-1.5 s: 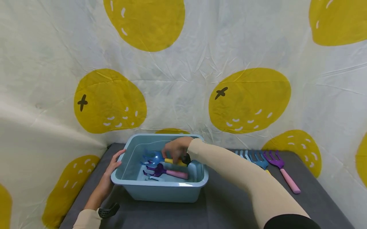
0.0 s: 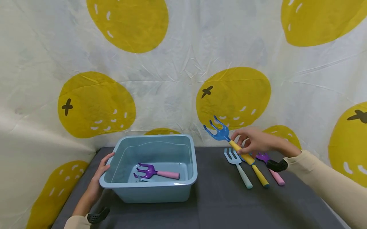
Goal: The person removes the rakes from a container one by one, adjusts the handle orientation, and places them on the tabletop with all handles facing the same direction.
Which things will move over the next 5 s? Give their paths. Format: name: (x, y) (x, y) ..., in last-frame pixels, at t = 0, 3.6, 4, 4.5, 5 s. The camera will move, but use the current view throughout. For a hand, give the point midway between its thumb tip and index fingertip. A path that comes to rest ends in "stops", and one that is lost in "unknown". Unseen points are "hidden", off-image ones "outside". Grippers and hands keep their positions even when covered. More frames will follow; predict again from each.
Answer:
blue rake with yellow handle: (230, 141) (300, 212) stops
right hand: (239, 149) (300, 187) (282, 161) (260, 140) (234, 131)

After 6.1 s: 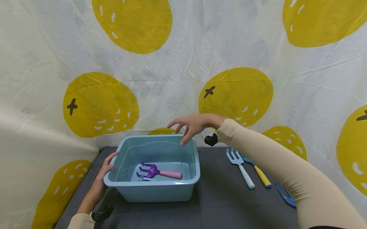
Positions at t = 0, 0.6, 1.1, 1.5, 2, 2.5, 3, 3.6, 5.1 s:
purple rake with pink handle: (159, 172) (159, 172) (159, 172) (160, 169) (161, 171) (159, 167) (160, 151) (173, 141) (244, 151)
right hand: (177, 136) (160, 158) (166, 172) (169, 173) (171, 173) (167, 170) (169, 154) (182, 144) (252, 157)

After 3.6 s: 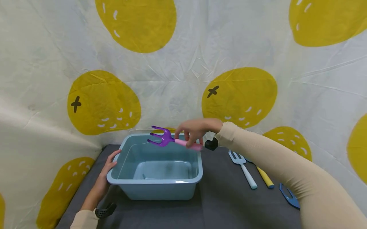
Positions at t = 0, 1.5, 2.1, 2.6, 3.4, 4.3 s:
purple rake with pink handle: (175, 141) (247, 154) (268, 176) (279, 199) (286, 215) (286, 216)
right hand: (184, 145) (256, 160) (276, 183) (289, 209) outside (295, 227)

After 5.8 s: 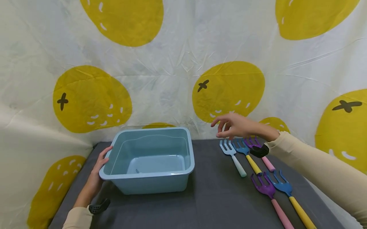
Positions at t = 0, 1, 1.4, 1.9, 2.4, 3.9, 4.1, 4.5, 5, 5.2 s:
light blue rake with pale handle: (139, 172) (139, 172) (139, 172) (139, 172) (139, 172) (146, 174) (147, 172) (155, 153) (168, 135) (177, 132)
right hand: (218, 133) (168, 142) (159, 154) (158, 171) (161, 179) (157, 181) (159, 175) (164, 156) (178, 138) (188, 137)

